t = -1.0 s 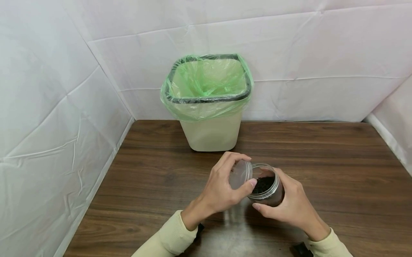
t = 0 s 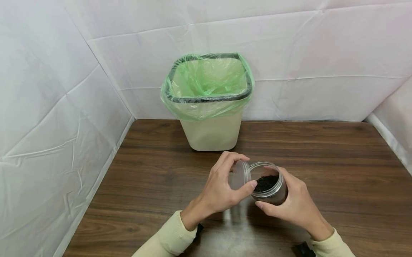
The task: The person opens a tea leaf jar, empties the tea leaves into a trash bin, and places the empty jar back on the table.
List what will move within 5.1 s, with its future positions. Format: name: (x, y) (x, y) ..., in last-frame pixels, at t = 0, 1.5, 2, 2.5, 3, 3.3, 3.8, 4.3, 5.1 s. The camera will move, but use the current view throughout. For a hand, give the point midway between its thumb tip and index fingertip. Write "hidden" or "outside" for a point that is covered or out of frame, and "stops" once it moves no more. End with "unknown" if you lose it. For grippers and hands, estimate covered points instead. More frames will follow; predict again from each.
left hand: (252, 170) (249, 170) (247, 170) (246, 171) (246, 170) (245, 170) (244, 171) (243, 173) (242, 178)

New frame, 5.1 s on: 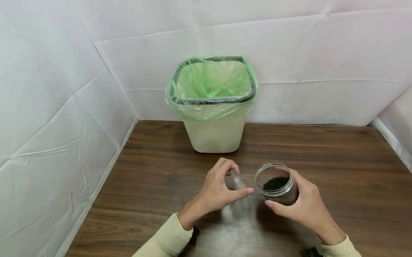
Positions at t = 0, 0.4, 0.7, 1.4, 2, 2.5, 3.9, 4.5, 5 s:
clear jar of tea leaves: (277, 186) (278, 186) (279, 185) (280, 185) (280, 182) (281, 180) stops
clear round jar lid: (238, 182) (238, 183) (238, 184) (237, 186) (236, 188) (236, 189) (233, 193) stops
left hand: (245, 180) (245, 182) (245, 184) (245, 187) (244, 189) (243, 191) (238, 193) (235, 194) (234, 196)
right hand: (270, 183) (271, 183) (272, 182) (273, 181) (274, 180) (274, 178) stops

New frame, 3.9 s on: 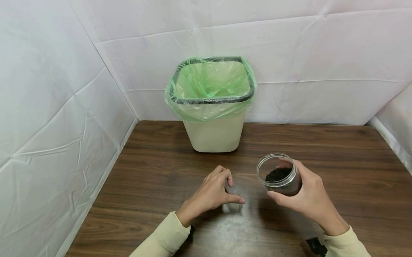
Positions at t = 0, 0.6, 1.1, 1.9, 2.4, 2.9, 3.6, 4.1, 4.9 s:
clear jar of tea leaves: (279, 176) (280, 175) (279, 175) (278, 172) (278, 171) (277, 168) (278, 166) stops
left hand: (237, 192) (234, 193) (233, 195) (237, 191) (235, 179) (232, 169) (225, 160) (219, 153) (209, 144)
right hand: (272, 175) (273, 174) (273, 174) (272, 171) (271, 169) (271, 167) (271, 165) stops

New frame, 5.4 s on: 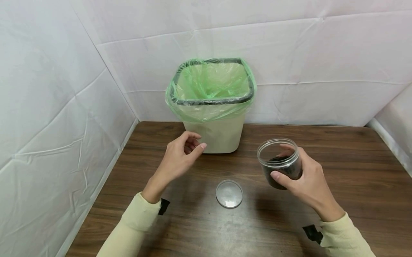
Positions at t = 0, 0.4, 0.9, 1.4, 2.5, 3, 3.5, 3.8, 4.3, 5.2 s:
clear jar of tea leaves: (280, 163) (281, 162) (280, 159) (279, 156) (278, 151) (278, 146) (278, 142) (278, 138) (276, 135) (273, 129)
left hand: (205, 141) (201, 138) (195, 133) (191, 129) (183, 121) (183, 118) (180, 114) (179, 111) (175, 106) (173, 96)
right hand: (274, 159) (276, 156) (277, 154) (277, 152) (277, 146) (277, 142) (278, 138) (277, 135) (275, 132) (271, 126)

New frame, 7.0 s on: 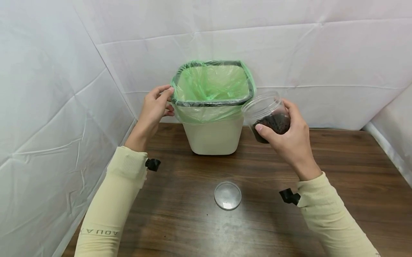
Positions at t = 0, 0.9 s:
clear jar of tea leaves: (267, 116) (265, 103)
right hand: (267, 113) (269, 101)

